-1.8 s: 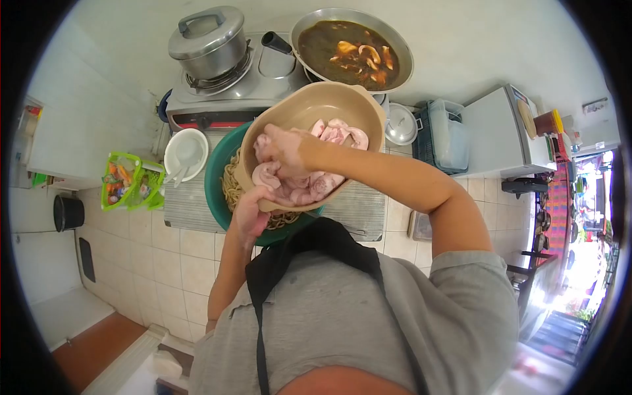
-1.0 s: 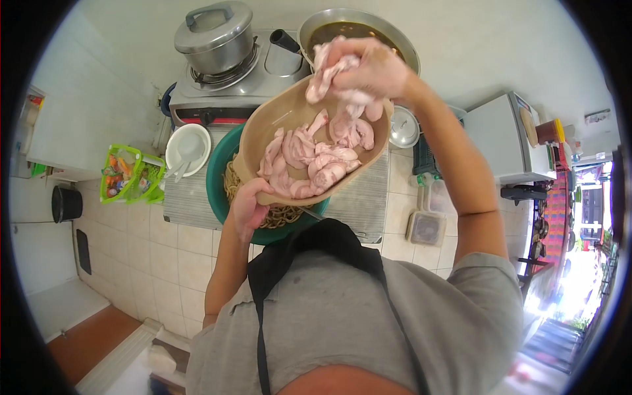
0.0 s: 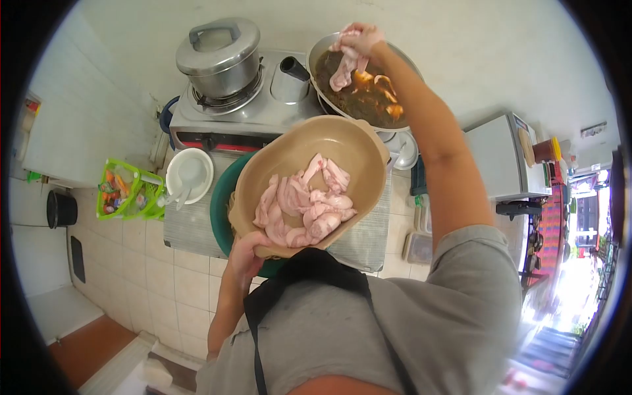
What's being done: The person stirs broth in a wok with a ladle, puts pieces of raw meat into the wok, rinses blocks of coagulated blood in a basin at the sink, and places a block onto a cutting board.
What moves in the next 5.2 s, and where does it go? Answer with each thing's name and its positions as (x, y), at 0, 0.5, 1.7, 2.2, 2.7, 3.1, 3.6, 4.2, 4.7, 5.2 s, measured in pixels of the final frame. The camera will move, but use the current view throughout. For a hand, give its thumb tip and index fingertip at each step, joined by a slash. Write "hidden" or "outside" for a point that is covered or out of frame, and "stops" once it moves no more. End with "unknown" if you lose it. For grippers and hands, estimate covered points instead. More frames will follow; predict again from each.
beige oval plastic basin: (310, 186) (307, 186) (314, 186) (316, 180) (321, 172) (308, 185) (309, 183) (314, 184) stops
handful of long raw meat strips: (348, 63) (362, 66) (365, 79) stops
large handful of raw meat pieces: (316, 207) (313, 208) (297, 214) (328, 180) (410, 82) (375, 102) (373, 113) stops
small bunch of raw meat strips: (330, 173) (324, 169) hidden hidden (332, 180) (318, 193) (322, 196) (336, 184) (355, 80) (343, 97)
curved strip of raw meat: (271, 219) (269, 224) (273, 212) (281, 215) (282, 207) (272, 223) (275, 220) stops
left hand: (267, 241)/(271, 212) (267, 251)/(265, 224) (274, 237)/(279, 212) (274, 229)/(282, 205) (275, 222)/(283, 199) (265, 240)/(272, 216) (269, 234)/(276, 211) (275, 233)/(285, 208) stops
right hand: (339, 42)/(343, 37) (360, 51)/(361, 50) (318, 223)/(294, 200) (338, 189)/(324, 156) (403, 63)/(395, 41) (370, 103)/(372, 84) (326, 200)/(297, 162) (338, 190)/(328, 182) (348, 88)/(346, 76) (315, 168)/(304, 143)

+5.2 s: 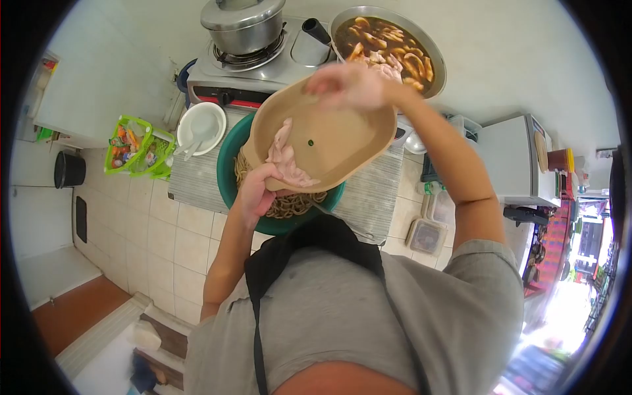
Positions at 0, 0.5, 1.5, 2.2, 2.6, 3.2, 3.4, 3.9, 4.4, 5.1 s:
beige oval plastic basin: (322, 132) (337, 128) (184, 211) (85, 250) (59, 241) (29, 194) hidden hidden (36, 110) (38, 113)
curved strip of raw meat: (283, 161) (304, 158) hidden hidden hidden hidden hidden hidden hidden hidden
bright green plastic basin: hidden hidden hidden hidden (49, 115) (49, 115) (49, 115) (49, 115) (54, 115) (62, 83)
clear plastic bag: hidden hidden hidden hidden hidden (43, 123) (43, 123) (43, 123) (49, 123) (56, 90)
dark red blood block: hidden hidden hidden hidden hidden hidden (45, 122) (45, 122) (51, 123) (57, 90)
left hand: (278, 171)/(289, 154) (292, 170)/(303, 153) (175, 280)/(175, 260) (88, 280)/(90, 269) (61, 257)/(63, 252) (31, 208)/(32, 205) (23, 174)/(24, 171) unknown
right hand: (325, 108)/(317, 87) (304, 159)/(293, 147) (186, 136)/(187, 124) (76, 222)/(75, 217) (51, 226)/(52, 223) (33, 177)/(34, 175) (31, 158)/(32, 156) (32, 124)/(33, 121) (38, 125)/(41, 124) (52, 95)/(55, 92)

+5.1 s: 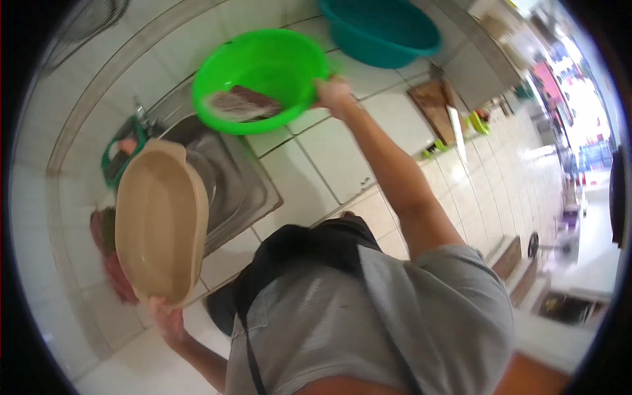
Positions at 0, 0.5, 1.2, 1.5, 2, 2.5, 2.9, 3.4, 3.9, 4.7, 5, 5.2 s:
beige oval plastic basin: (161, 225) (287, 167) (346, 97) (340, 91) (332, 89) stops
bright green plastic basin: (262, 81) (242, 70) stops
wooden cutting board: (437, 111) (437, 111) (434, 108) (431, 113) (400, 154) (376, 167) (377, 169) (379, 170) (308, 176) stops
large knife with wooden handle: (455, 120) (455, 120) (455, 126) (452, 124) (408, 141) (387, 170) (391, 168) (423, 157) (351, 168) (324, 166) stops
clear plastic bag: (233, 106) (218, 92) (218, 92) (218, 92) (218, 92) (218, 92) (218, 92) (218, 92) (218, 92) (226, 92) (214, 89) (213, 90)
dark red blood block: (257, 100) (240, 84) stops
left hand: (158, 299)/(152, 281) (238, 211)/(243, 199) (334, 118)/(329, 115) (324, 123)/(307, 124) (345, 168)/(338, 156) (318, 207)/(314, 186) (364, 201)/(382, 140) (365, 204)/(375, 145) (308, 213)/(292, 159) (231, 95)/(233, 88) (229, 94)/(229, 89) (211, 94)/(208, 83)
right hand: (308, 88)/(318, 80) (370, 73)/(376, 74) (435, 125)/(448, 94) (435, 135)/(442, 97) (420, 176)/(401, 133) (388, 196)/(373, 144) (381, 144)/(382, 127) (417, 152)/(418, 128) (340, 182)/(321, 164) (269, 63)/(264, 58) (254, 62)/(246, 61) (250, 65)/(246, 65)

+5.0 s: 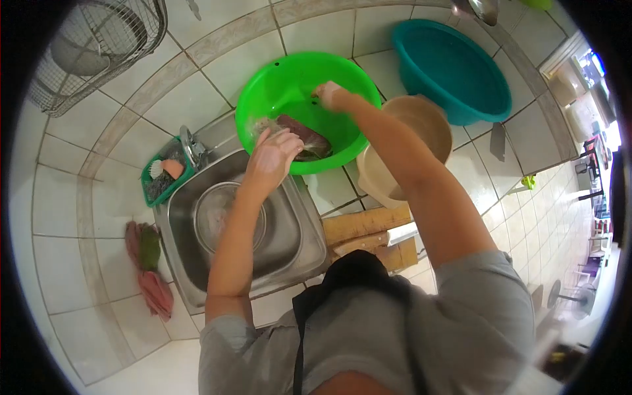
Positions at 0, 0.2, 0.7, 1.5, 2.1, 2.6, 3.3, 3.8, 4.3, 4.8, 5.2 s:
clear plastic bag: (278, 136) (278, 139) (278, 139) (281, 111) (300, 91) (306, 88) (315, 110) (311, 115) (312, 99) (305, 102) (301, 108)
dark red blood block: (304, 133) (304, 133) (304, 133) (304, 133) (304, 133) (304, 133) (304, 133) (304, 133) (317, 115) stops
left hand: (298, 151)/(298, 145) (279, 153)/(276, 138) (188, 187)/(170, 180) (260, 127)/(250, 108) (300, 109)/(296, 106) (300, 90)/(311, 90) (266, 121)/(256, 119) (295, 138)/(290, 123) (298, 112)/(292, 106) (295, 136)/(295, 114) (287, 132)/(286, 121)
right hand: (321, 101)/(311, 96) (315, 102)/(310, 100) (239, 108)/(238, 103) (292, 106)/(292, 107) (305, 71)/(302, 76) (308, 70)/(303, 75) (365, 111)/(362, 91) (335, 140)/(324, 111) (331, 111)/(330, 91) (338, 139)/(310, 90) (328, 128)/(310, 90)

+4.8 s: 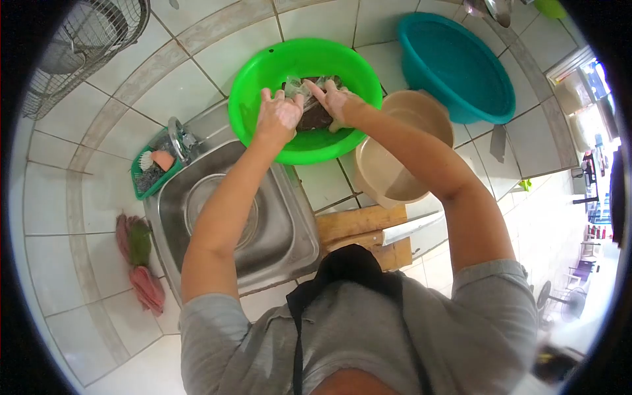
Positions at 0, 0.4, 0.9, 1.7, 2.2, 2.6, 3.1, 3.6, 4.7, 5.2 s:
bright green plastic basin: (305, 101) (305, 101) (305, 101) (305, 101) (305, 101) (305, 101) (305, 101) (305, 101) (236, 211) (217, 231)
clear plastic bag: (301, 93) (297, 99) (313, 107) (308, 83) (315, 61) (301, 72) (293, 99) (214, 220) hidden hidden
dark red blood block: (316, 103) (311, 104) (303, 93) (311, 100) (291, 100) (291, 100) (291, 100) (291, 100) (210, 204) (187, 222)
dark red blood block: hidden hidden hidden hidden (312, 119) (312, 119) (312, 119) (312, 119) (240, 225) (221, 242)
chrome gooseneck faucet: (177, 138) (177, 138) (177, 138) (177, 138) (177, 138) (177, 138) (177, 138) (177, 138) (177, 138) (182, 119)
left hand: (289, 129)/(291, 106) (282, 124)/(281, 113) (289, 129)/(286, 127) (303, 77)/(290, 76) (314, 48)/(303, 52) (285, 76)/(270, 53) (295, 123)/(288, 107) (221, 225)/(211, 210) (223, 270)/(221, 255) (212, 289)/(204, 274)
right hand: (335, 133)/(307, 81) (325, 121)/(307, 80) (327, 131)/(326, 114) (310, 54)/(322, 51) (323, 89)/(339, 64) (328, 77)/(326, 66) (303, 114)/(299, 97) (344, 88)/(350, 71) (258, 142)/(275, 140) (181, 137)/(189, 143)

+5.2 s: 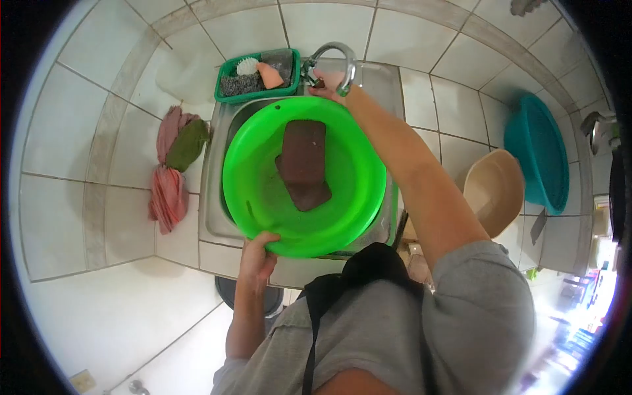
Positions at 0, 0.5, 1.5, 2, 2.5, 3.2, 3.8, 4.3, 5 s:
bright green plastic basin: (304, 177) (325, 168) (325, 160) (328, 163) (318, 162) (329, 163) (327, 167) (337, 173) (333, 173)
dark red blood block: (304, 151) (323, 143) (333, 137) (324, 144) (345, 141) (354, 158) (351, 163) (364, 169) (359, 174)
dark red blood block: (307, 191) (326, 180) (319, 166) (328, 179) (312, 165) (320, 169) (320, 175) (333, 176) (327, 179)
left hand: (274, 235)/(269, 215) (293, 217)/(289, 194) (298, 209)/(295, 197) (301, 212)/(298, 198) (294, 215)/(290, 199) (301, 215)/(297, 196) (295, 220)/(292, 202) (304, 222)/(302, 205) (302, 222)/(301, 205)
right hand: (311, 67)/(312, 77) (336, 119)/(331, 117) (323, 154)/(351, 112) (329, 137)/(333, 133) (349, 133)/(359, 119) (328, 142)/(345, 114) (331, 101)/(326, 101) (318, 106)/(314, 99) (335, 128)/(323, 124)

